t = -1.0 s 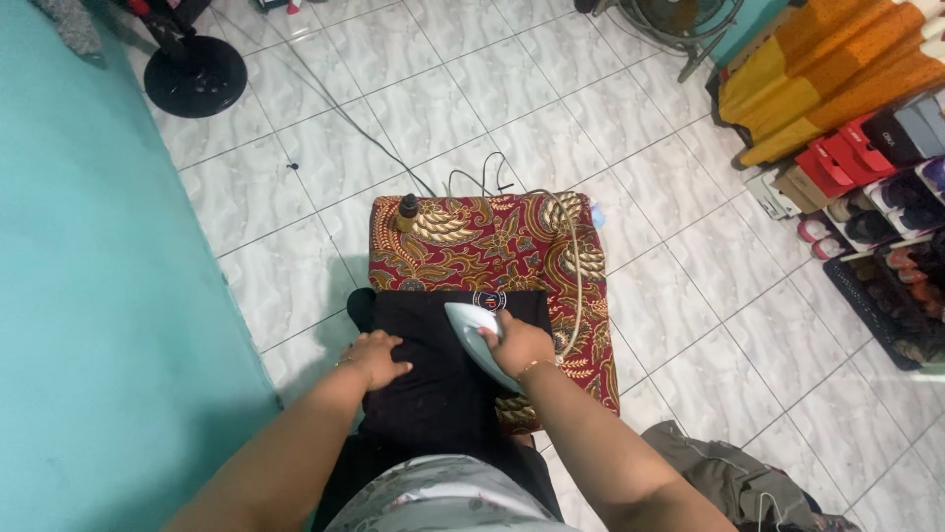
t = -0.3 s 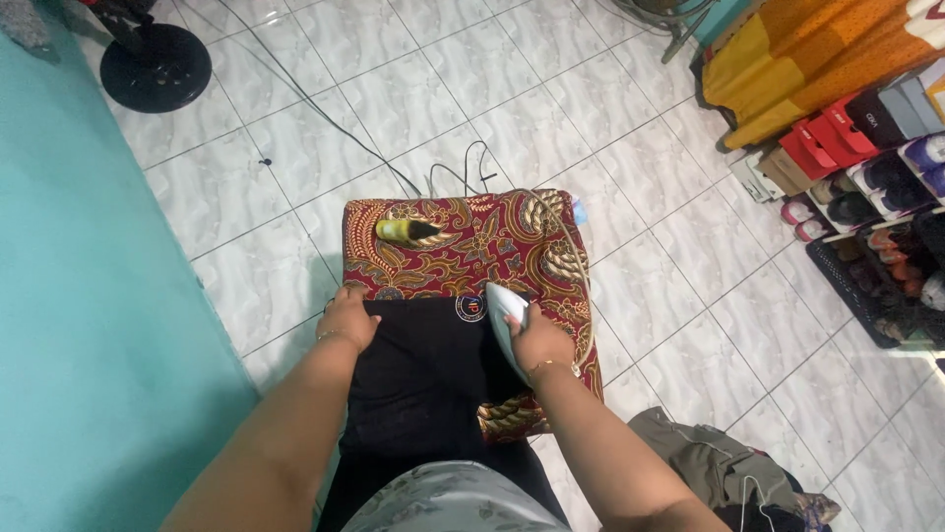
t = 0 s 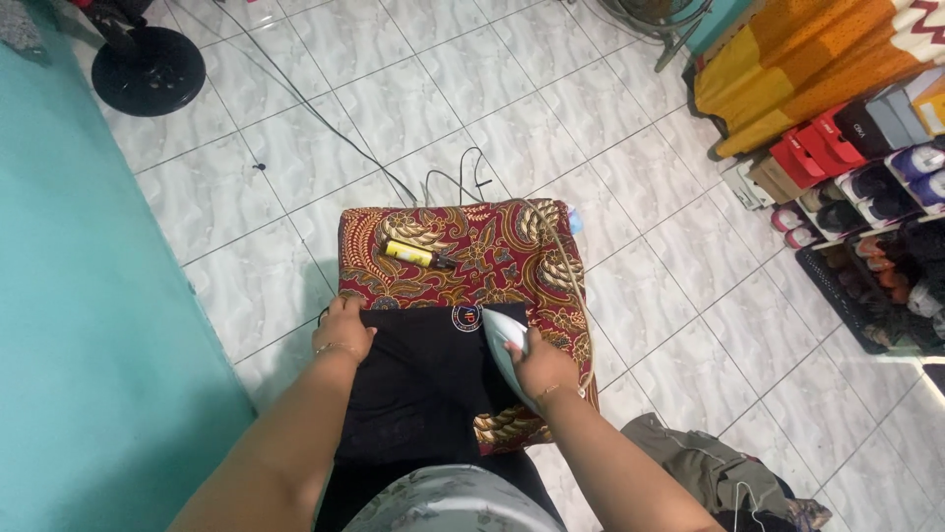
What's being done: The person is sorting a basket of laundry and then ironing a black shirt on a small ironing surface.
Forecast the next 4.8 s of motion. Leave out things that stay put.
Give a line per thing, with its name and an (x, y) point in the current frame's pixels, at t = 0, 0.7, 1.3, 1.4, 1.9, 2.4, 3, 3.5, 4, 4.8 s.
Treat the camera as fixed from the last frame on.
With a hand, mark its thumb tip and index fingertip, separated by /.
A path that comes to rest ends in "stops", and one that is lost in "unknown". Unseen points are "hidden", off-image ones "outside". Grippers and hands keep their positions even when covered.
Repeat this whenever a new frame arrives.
white clothes iron: (508, 352) (432, 353) (454, 354) (459, 354) (480, 332) (470, 358) (524, 324) hidden hidden (559, 345)
black shirt: (421, 378) (407, 393) (413, 391) (415, 390) (418, 390) (420, 391) (393, 406) outside outside outside
left hand: (373, 332)/(361, 304) (370, 324)/(363, 321) (369, 325)/(363, 322) (369, 325)/(363, 322) (370, 328)/(364, 325) (367, 326)/(358, 320) (328, 345)/(325, 342) outside unknown
right hand: (505, 342)/(527, 345) (428, 340)/(449, 336) (448, 341)/(469, 338) (456, 345)/(477, 342) (476, 324)/(497, 327) (473, 353)/(496, 350) (519, 321)/(545, 318) (282, 386)/(207, 351) outside outside

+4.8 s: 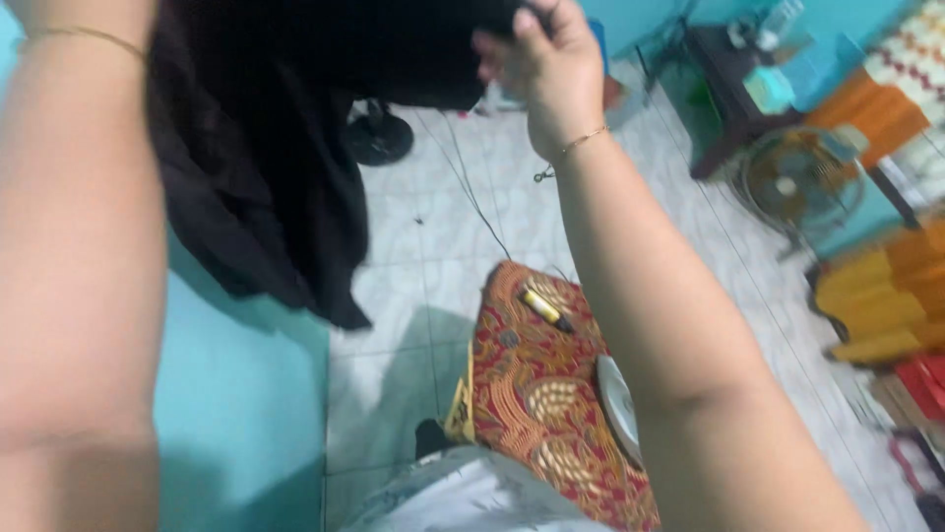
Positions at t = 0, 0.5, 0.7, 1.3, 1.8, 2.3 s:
white clothes iron: (620, 408) (620, 408) (620, 408) (571, 385) (518, 389) (534, 381)
black shirt: (281, 133) (457, 304) (478, 357) (475, 370) (462, 376) (470, 377)
left hand: outside (449, 411)/(465, 405) (429, 429)/(444, 426) (405, 417)/(419, 422) (408, 422)/(420, 427) (400, 422)/(409, 419)
right hand: (522, 32)/(517, 24) (601, 419)/(590, 410) (586, 429)/(581, 414) (572, 365)/(595, 366) (524, 368)/(547, 369) (531, 363)/(554, 368)

